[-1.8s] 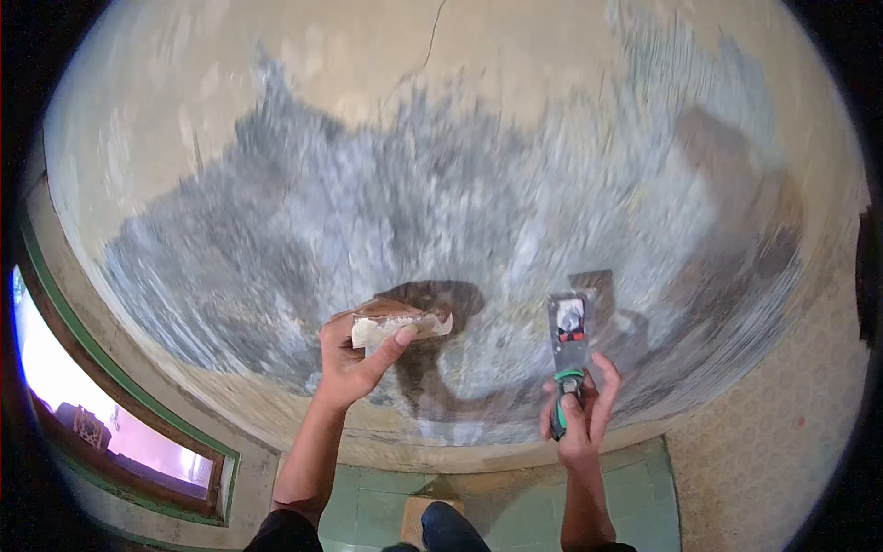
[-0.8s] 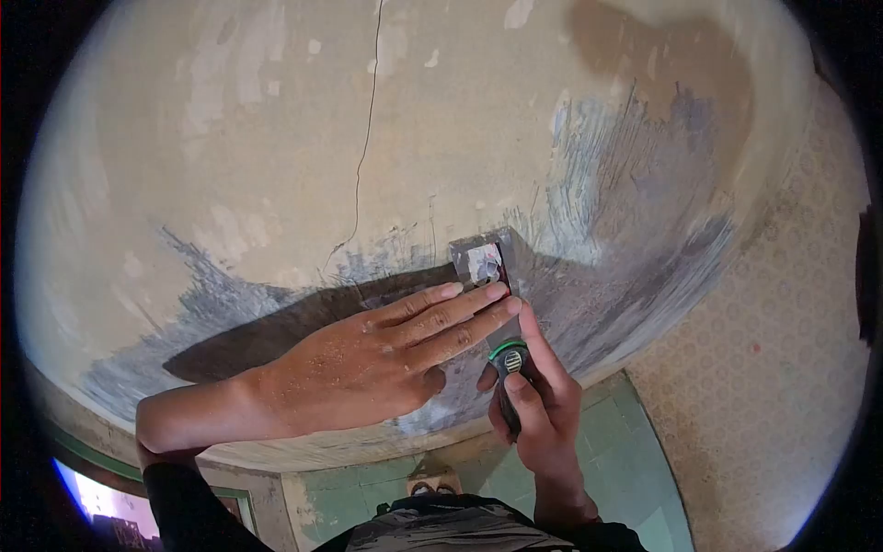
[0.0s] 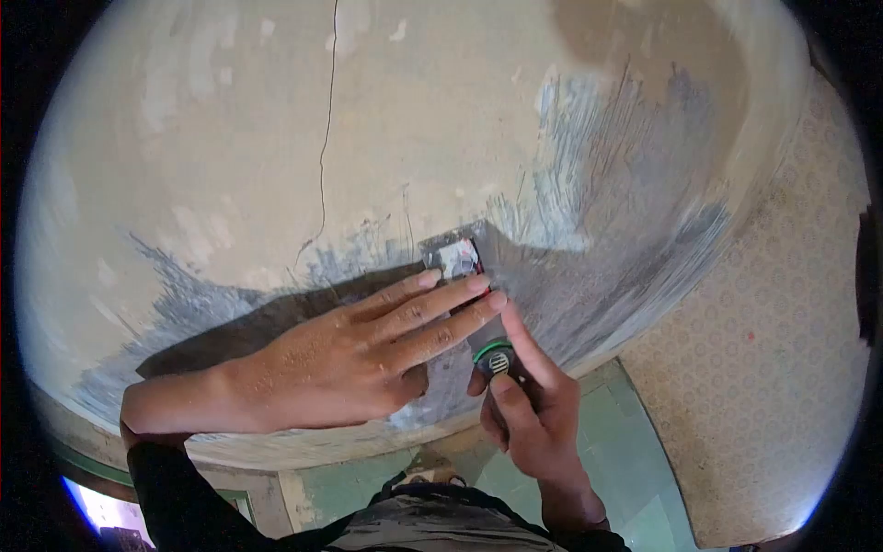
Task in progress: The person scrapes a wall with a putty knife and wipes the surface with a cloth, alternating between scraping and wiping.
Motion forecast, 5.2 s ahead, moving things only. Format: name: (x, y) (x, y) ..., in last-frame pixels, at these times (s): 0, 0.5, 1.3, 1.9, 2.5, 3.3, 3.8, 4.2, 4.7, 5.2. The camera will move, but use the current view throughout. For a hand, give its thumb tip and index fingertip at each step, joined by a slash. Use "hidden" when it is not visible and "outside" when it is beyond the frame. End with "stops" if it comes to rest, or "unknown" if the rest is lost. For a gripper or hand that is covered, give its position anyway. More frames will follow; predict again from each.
putty knife with green and black handle: (484, 331) (475, 326) (470, 318) (485, 316) (496, 316) (511, 298) (515, 299) (528, 300) (540, 306) (542, 295)
left hand: (402, 393)/(424, 375) (392, 383)/(383, 376) (394, 396)/(421, 369) (413, 393)/(453, 356) (430, 392)/(432, 375) (440, 375)/(455, 361) (461, 372)/(469, 359) (466, 368)/(480, 351) (482, 374)/(483, 362) (487, 367)/(502, 354)
right hand: (500, 381)/(508, 307) (487, 375)/(499, 300) (485, 370)/(494, 294) (502, 371)/(515, 294) (510, 366)/(518, 290) (542, 360)/(543, 284) (529, 352)/(535, 279) (553, 352)/(556, 279) (558, 352)/(557, 278) (554, 344)/(557, 277)

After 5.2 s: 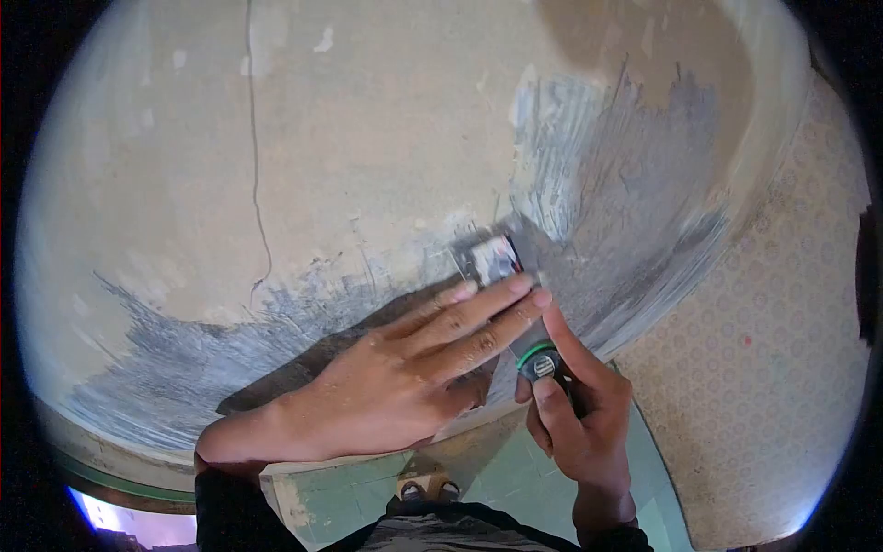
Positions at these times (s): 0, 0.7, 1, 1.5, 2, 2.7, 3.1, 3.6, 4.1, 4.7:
putty knife with green and black handle: (524, 328) (540, 319) (543, 310) (551, 307) (551, 293) (554, 301) (558, 295) (562, 285) (575, 287) (580, 280)
folded white and brown cloth: hidden hidden hidden (513, 374) (509, 364) (520, 372) (524, 370) (528, 362) (536, 359) (544, 352)
left hand: (463, 403)/(480, 391) (486, 393)/(502, 377) (491, 388)/(512, 373) (500, 391)/(524, 377) (481, 383)/(518, 362) (496, 387)/(538, 371) (497, 383)/(527, 364) (502, 375)/(543, 355) (509, 372)/(553, 362) (517, 365)/(555, 355)
right hand: (536, 382)/(541, 308) (557, 368)/(560, 297) (561, 363)/(563, 289) (568, 367)/(570, 294) (576, 367)/(578, 280) (566, 364)/(576, 287) (570, 362)/(581, 279) (582, 343)/(585, 264) (588, 353)/(592, 276) (602, 336)/(604, 259)

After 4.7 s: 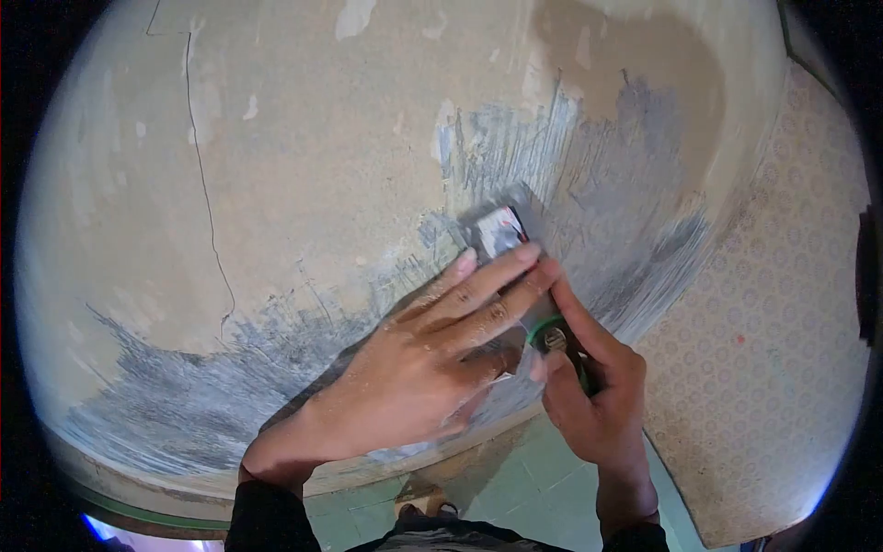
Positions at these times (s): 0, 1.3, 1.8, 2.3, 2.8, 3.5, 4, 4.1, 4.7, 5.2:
putty knife with green and black handle: (533, 302) (527, 294) (519, 297) (523, 304) (523, 315) (503, 307) (514, 317) (506, 314) (514, 317) (505, 318)
folded white and brown cloth: (501, 374) (496, 371) (492, 375) (487, 384) (484, 389) (469, 388) (473, 392) (471, 397) (475, 395) (468, 396)
left hand: (476, 388)/(511, 377) (467, 384)/(505, 366) (468, 385)/(503, 367) (469, 388)/(498, 377) (468, 392)/(498, 378) (457, 393)/(492, 378) (460, 400)/(495, 392) (466, 395)/(498, 384) (466, 395)/(497, 383) (459, 396)/(470, 388)
right hand: (558, 356)/(556, 279) (555, 356)/(555, 269) (537, 365)/(539, 281) (549, 361)/(547, 278) (535, 380)/(542, 296) (518, 378)/(523, 291) (534, 375)/(537, 290) (526, 375)/(532, 286) (528, 382)/(533, 298) (524, 373)/(527, 292)

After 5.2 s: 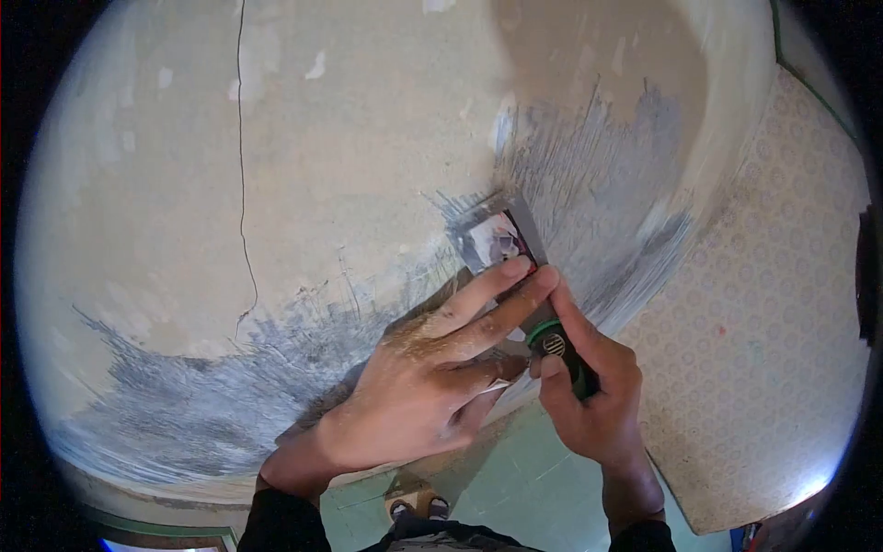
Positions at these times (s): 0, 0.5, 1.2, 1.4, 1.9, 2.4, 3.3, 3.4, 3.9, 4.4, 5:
putty knife with green and black handle: (533, 306) (533, 310) (522, 315) (493, 295) (524, 319) (530, 331) (509, 330) (500, 332) (508, 327) (524, 318) (516, 317)
folded white and brown cloth: (497, 385) (494, 385) (482, 395) (469, 398) (484, 401) (485, 404) (468, 412) (460, 414) (469, 408) (484, 398) (474, 405)
left hand: (487, 386)/(499, 377) (487, 388)/(516, 379) (476, 395)/(495, 380) (462, 389)/(468, 379) (479, 406)/(505, 397) (475, 414)/(500, 407) (463, 419)/(477, 410) (457, 415)/(464, 408) (467, 417)/(493, 403) (472, 411)/(504, 398) (475, 409)/(497, 398)
right hand: (553, 359)/(555, 281) (553, 362)/(554, 288) (538, 377)/(539, 297) (512, 366)/(513, 275) (537, 383)/(541, 304) (546, 386)/(546, 309) (533, 384)/(528, 302) (526, 390)/(519, 306) (535, 381)/(531, 303) (539, 382)/(536, 299) (540, 378)/(535, 291)

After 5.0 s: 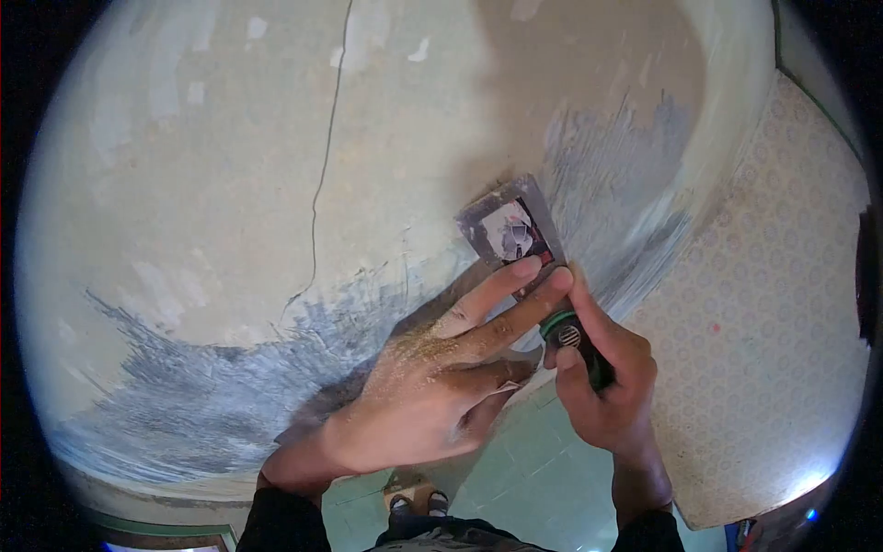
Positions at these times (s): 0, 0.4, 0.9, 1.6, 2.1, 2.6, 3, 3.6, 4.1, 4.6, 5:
putty knife with green and black handle: (549, 301) (559, 311) (554, 298) (556, 299) (568, 295) (570, 295) (556, 281) (568, 291) (549, 281) (558, 281) (572, 292)
folded white and brown cloth: (509, 386) (510, 387) (510, 378) (513, 377) (525, 372) (530, 372) (517, 368) (527, 371) (513, 372) (519, 371) (535, 369)
left hand: (509, 390)/(532, 378) (502, 403)/(528, 389) (500, 392)/(525, 377) (499, 386)/(517, 375) (517, 389)/(546, 375) (519, 385)/(559, 375) (512, 372)/(530, 367) (513, 376)/(537, 367) (516, 377)/(540, 364) (517, 372)/(543, 360) (526, 380)/(542, 373)
right hand: (571, 358)/(568, 277) (574, 367)/(575, 289) (575, 361)/(578, 280) (570, 358)/(572, 276) (589, 344)/(587, 267) (585, 347)/(587, 274) (570, 340)/(572, 260) (585, 345)/(585, 267) (576, 339)/(574, 257) (578, 338)/(582, 255) (586, 344)/(586, 269)

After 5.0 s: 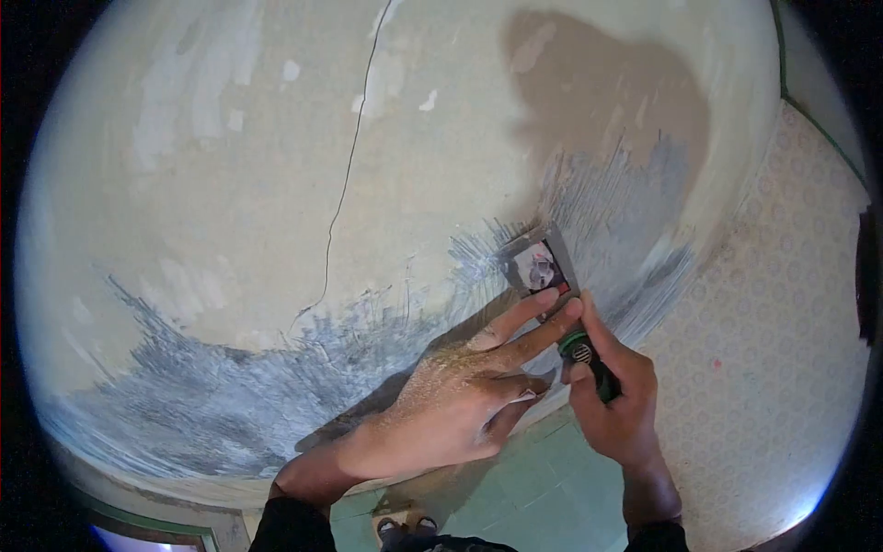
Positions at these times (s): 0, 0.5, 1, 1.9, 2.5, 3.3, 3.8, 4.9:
putty knife with green and black handle: (566, 323) (565, 322) (562, 325) (477, 463) (439, 477) (334, 495) (242, 499) (250, 497)
folded white and brown cloth: (527, 395) (518, 392) (516, 396) (324, 507) (412, 501) (380, 503) (608, 282) (527, 231)
left hand: (518, 405)/(534, 398) (512, 398)/(524, 397) (501, 403)/(517, 396) (318, 495)/(326, 491) (433, 499)/(418, 481) (333, 502)/(348, 491) (235, 491)/(252, 487) (247, 489)/(266, 491)
right hand: (578, 373)/(580, 301) (574, 374)/(582, 300) (571, 381)/(578, 307) (481, 482)/(483, 460) (450, 503)/(434, 493) (377, 511)/(370, 500) (591, 308)/(597, 282) (494, 291)/(514, 230)

